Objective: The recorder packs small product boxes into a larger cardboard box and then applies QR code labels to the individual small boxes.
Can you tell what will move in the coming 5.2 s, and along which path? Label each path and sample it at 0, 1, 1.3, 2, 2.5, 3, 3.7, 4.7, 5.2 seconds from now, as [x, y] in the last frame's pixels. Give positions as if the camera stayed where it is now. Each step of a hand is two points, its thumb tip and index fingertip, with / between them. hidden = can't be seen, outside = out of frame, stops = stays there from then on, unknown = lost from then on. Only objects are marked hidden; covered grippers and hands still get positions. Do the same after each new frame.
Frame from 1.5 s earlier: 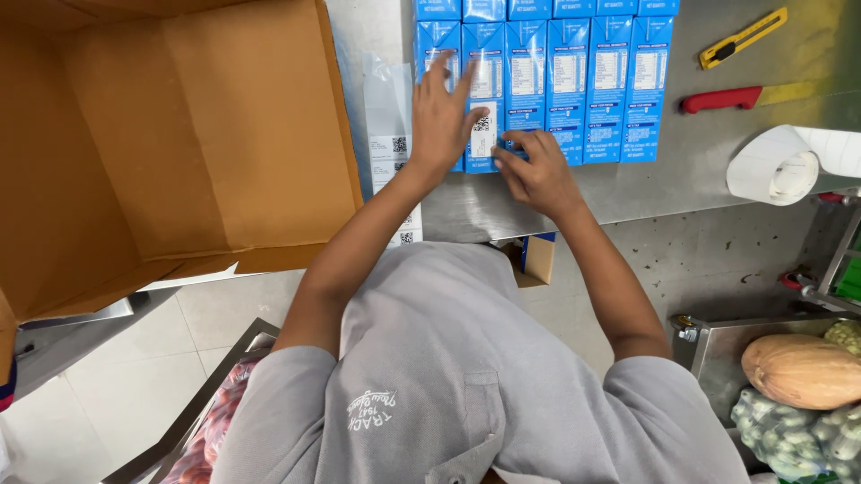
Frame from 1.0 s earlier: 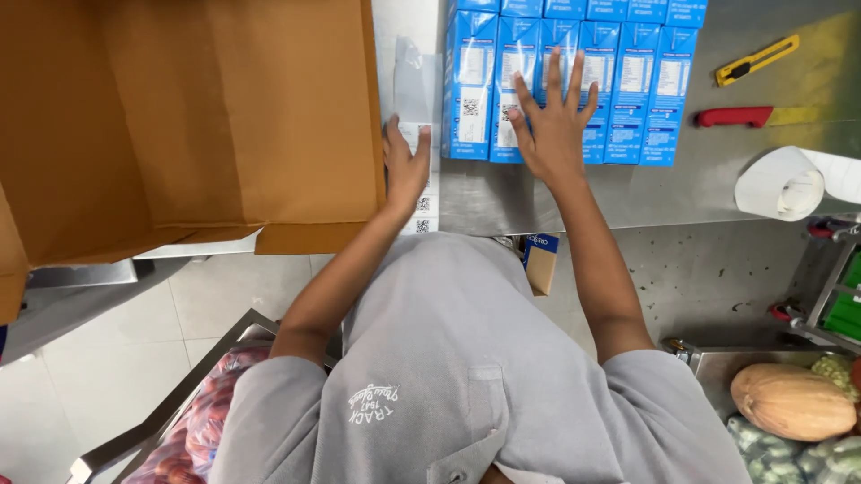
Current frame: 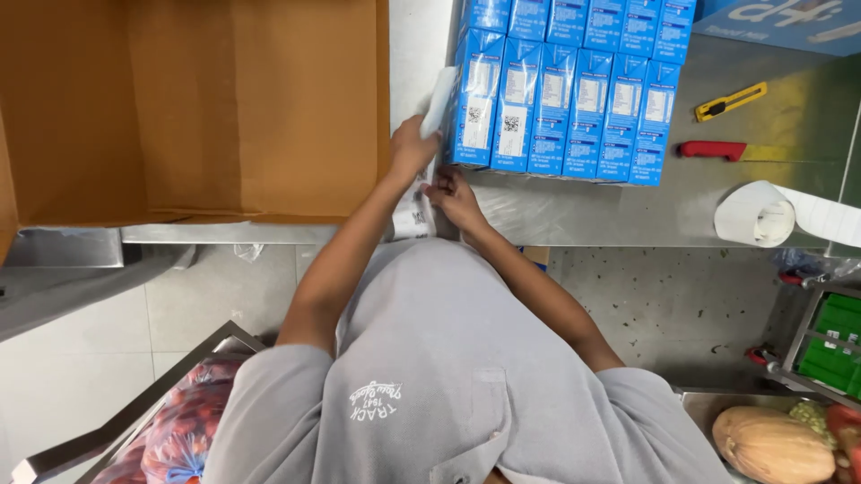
strip of QR code labels: [422, 168] [414, 198] [414, 200] [427, 189] [416, 187] [416, 187] [431, 194] [413, 192] [417, 198]
white QR code label: hidden [417, 167] [414, 166] [512, 115] [537, 164] [552, 148] [556, 129] stops
left hand: [438, 133]/[421, 121] [412, 194]/[411, 187] [408, 194]/[410, 187] [413, 181]/[399, 159] [522, 147]/[522, 148] [542, 135]/[541, 129] [433, 151]/[429, 129] [416, 204]/[417, 202] [414, 198]/[416, 191]
right hand: [425, 190]/[432, 174] [418, 194]/[417, 183] [419, 195]/[419, 184] [523, 124]/[517, 125] [543, 192]/[548, 190] [550, 181]/[554, 177] [525, 150]/[548, 111] [425, 206]/[423, 194] [426, 201]/[421, 188]

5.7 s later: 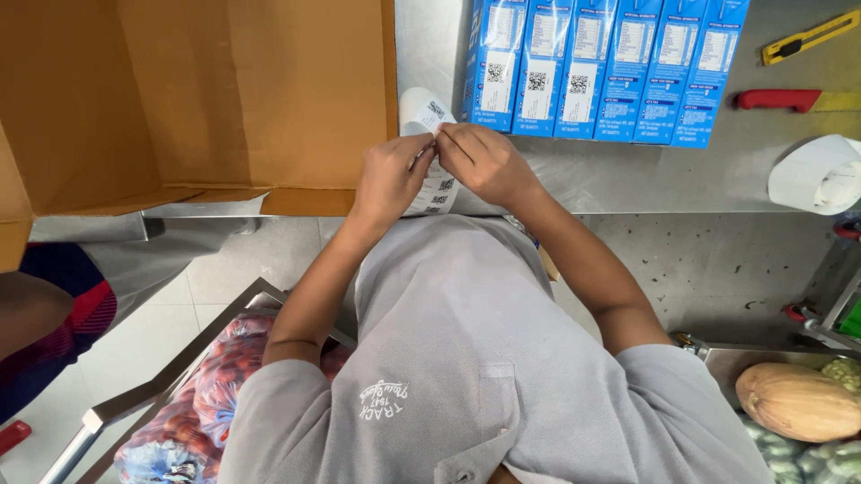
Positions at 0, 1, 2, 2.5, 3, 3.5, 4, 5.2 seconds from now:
strip of QR code labels: [430, 161] [438, 122] [438, 122] [437, 117] [459, 149] [464, 153] [473, 155] [460, 150]
white QR code label: [433, 114] [610, 134] [648, 95] stops
white QR code label: hidden hidden hidden hidden hidden [464, 110] [474, 123] [611, 40]
left hand: [432, 148]/[433, 139] [615, 113]/[605, 121] [574, 49]/outside [468, 148]/[413, 122] [474, 157]/[468, 145] [461, 147]/[458, 141] [470, 164]/[470, 147] [444, 125]/[421, 101]
right hand: [443, 148]/[443, 134] [625, 162]/[629, 160] [599, 167]/[608, 135] [534, 108]/[552, 78] [478, 151]/[475, 150] [480, 134]/[501, 115] [486, 156]/[482, 141] [644, 60]/[638, 61]

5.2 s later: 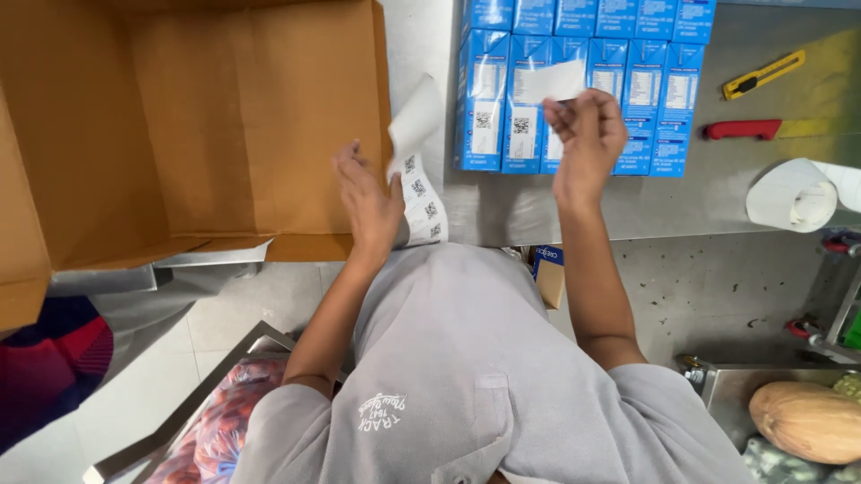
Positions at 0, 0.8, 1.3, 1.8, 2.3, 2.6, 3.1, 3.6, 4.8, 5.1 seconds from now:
strip of QR code labels: [420, 188] [440, 145] [440, 145] [440, 145] [430, 177] [439, 177] [439, 179] [437, 180] [460, 171] [460, 171]
white QR code label: [552, 82] [618, 149] [619, 147] [641, 132] stops
white QR code label: hidden hidden hidden hidden hidden [440, 152] [438, 162] [435, 166] [618, 163] [666, 165]
left hand: [402, 167]/[378, 147] [629, 134]/[626, 125] [621, 135]/[621, 114] [501, 157]/[498, 133] [432, 164]/[407, 147] [436, 180]/[435, 167] [434, 195]/[433, 182] [429, 194]/[430, 185] [595, 136]/[596, 152] [663, 147]/[656, 145]
right hand: [579, 99]/[574, 100] [621, 184]/[628, 175] [628, 182]/[630, 169] [606, 142]/[628, 103] [474, 161]/[486, 139] [440, 175]/[439, 161] [441, 196]/[441, 181] [443, 193]/[435, 183] [628, 189]/[633, 189] [665, 202]/[669, 194]

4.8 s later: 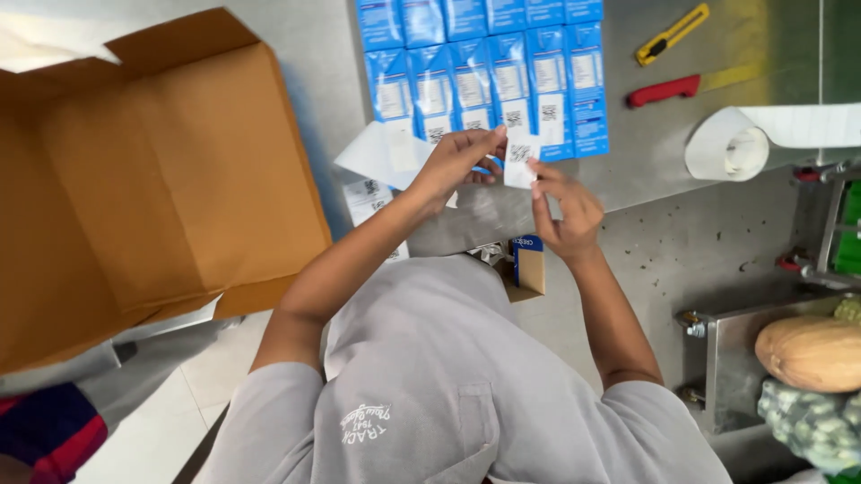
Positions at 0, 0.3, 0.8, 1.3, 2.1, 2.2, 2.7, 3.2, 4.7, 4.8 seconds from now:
strip of QR code labels: [367, 195] [367, 195] [367, 195] [367, 195] [377, 196] [376, 190] [395, 198] [384, 217] [382, 154] [382, 154]
white QR code label: [521, 160] [572, 152] [602, 136] [626, 105] stops
white QR code label: hidden hidden hidden hidden hidden hidden [407, 161] [392, 166] [437, 50] [434, 39]
left hand: [498, 136]/[507, 150] [574, 131]/[570, 129] [606, 119]/[600, 114] [476, 183]/[470, 130] [345, 128]/[359, 138] [332, 135]/[352, 138] [388, 214]/[386, 202] [382, 219]/[373, 198] [416, 3]/[418, 11] outside
right hand: [538, 183]/[541, 182] [590, 184]/[589, 177] [624, 164]/[619, 154] [590, 134]/[609, 92] [389, 207]/[395, 177] [391, 201]/[388, 188] [402, 151]/[413, 135] [380, 210]/[374, 200] [442, 47]/[444, 44] [441, 40]/[442, 35]

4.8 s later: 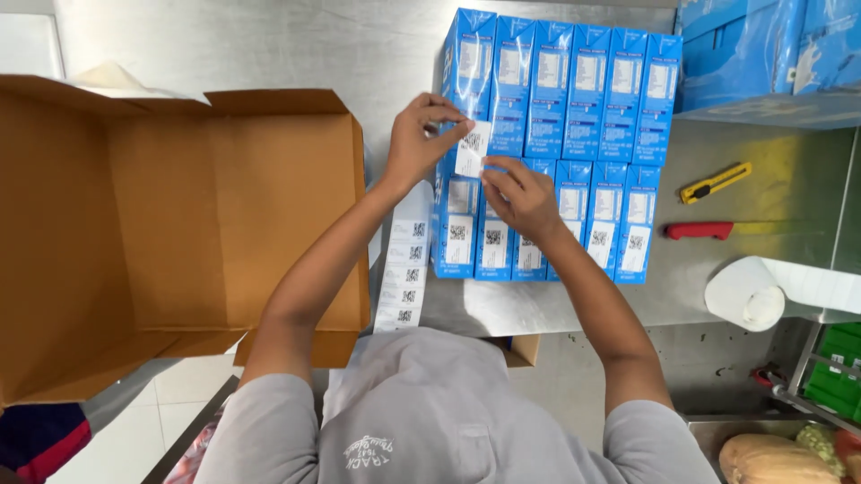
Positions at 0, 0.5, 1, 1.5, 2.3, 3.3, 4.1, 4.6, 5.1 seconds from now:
strip of QR code labels: [406, 255] [406, 255] [406, 255] [413, 281] [415, 286] [412, 271] [412, 271] [412, 271] [432, 262]
white QR code label: [472, 148] [470, 125] [488, 107] stops
white QR code label: hidden hidden hidden [420, 233] [419, 252] [505, 179] [510, 126] [532, 110] [532, 110]
left hand: [470, 127]/[468, 125] [470, 103]/[463, 94] [434, 205]/[402, 168] [408, 268]/[407, 260] [405, 289]/[408, 285] [461, 208]/[473, 215] [518, 104]/[513, 97] [467, 141]/[448, 108] [425, 280]/[424, 261]
right hand: [485, 178]/[487, 174] [486, 151]/[483, 145] [471, 130]/[491, 85] [415, 275]/[414, 264] [419, 297]/[413, 289] [530, 206]/[529, 200] [531, 153]/[530, 146] [515, 141]/[521, 104] [449, 264]/[452, 247]

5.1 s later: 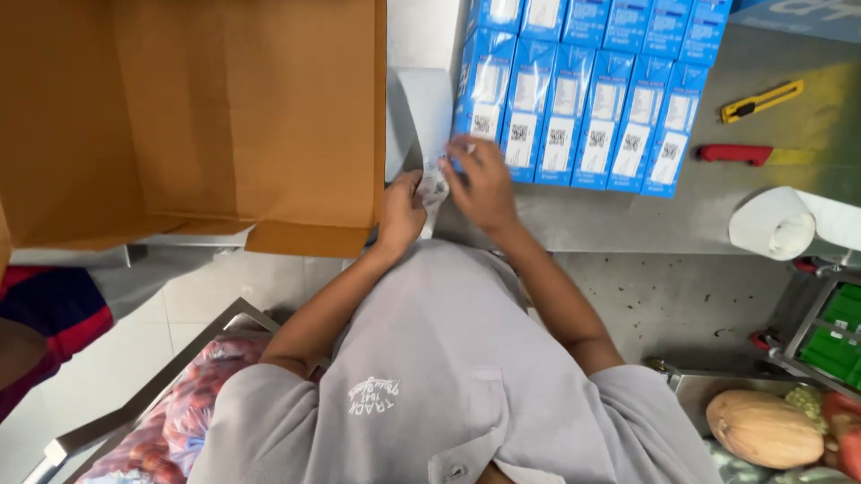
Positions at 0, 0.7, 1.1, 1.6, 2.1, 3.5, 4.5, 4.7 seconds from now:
strip of QR code labels: [430, 181] [434, 201] [429, 196] [416, 184] [416, 184] [431, 173] [444, 208] [446, 208]
white QR code label: hidden [439, 198] [488, 145] [556, 65] outside [599, 39] stops
left hand: [422, 194]/[422, 174] [433, 209]/[438, 199] [416, 181]/[413, 161] [530, 51]/[535, 78] outside [414, 168]/[408, 142] [447, 191]/[450, 185] [447, 193]/[450, 187]
right hand: [447, 167]/[451, 148] [444, 212]/[445, 201] [516, 126]/[512, 125] [560, 103]/[566, 96] [594, 31]/[602, 23] [448, 202]/[451, 186] [457, 196]/[457, 186] [457, 196]/[458, 186]

